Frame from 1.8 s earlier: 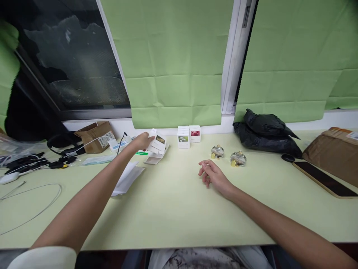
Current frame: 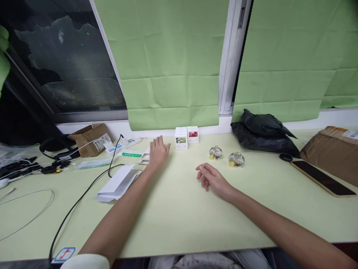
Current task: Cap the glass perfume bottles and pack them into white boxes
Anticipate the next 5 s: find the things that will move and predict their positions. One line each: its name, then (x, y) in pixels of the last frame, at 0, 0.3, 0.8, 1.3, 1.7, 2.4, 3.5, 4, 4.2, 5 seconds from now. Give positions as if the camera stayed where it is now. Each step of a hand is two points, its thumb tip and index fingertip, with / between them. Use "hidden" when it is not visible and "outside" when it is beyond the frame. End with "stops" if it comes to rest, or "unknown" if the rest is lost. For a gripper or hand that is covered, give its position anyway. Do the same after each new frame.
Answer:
white box with red flower picture: (193, 137) (193, 137) (193, 137) (193, 137) (193, 137) (194, 141) (169, 158) (176, 162) (187, 171) (190, 176)
left hand: (169, 145)/(161, 137) (186, 142)/(169, 134) (187, 142)/(175, 135) (187, 141)/(175, 131) (197, 138)/(196, 123) (195, 146)/(195, 133) (172, 160)/(165, 154) (173, 169)/(173, 163) (181, 177)/(183, 172) (194, 191)/(192, 170)
right hand: (200, 167)/(198, 172) (200, 166)/(198, 171) (201, 165)/(200, 169) (201, 166)/(200, 169) (205, 163)/(204, 164) (207, 164)/(206, 167) (191, 157)/(191, 152) (199, 165)/(198, 158) (196, 166)/(194, 160) (197, 172)/(193, 166)

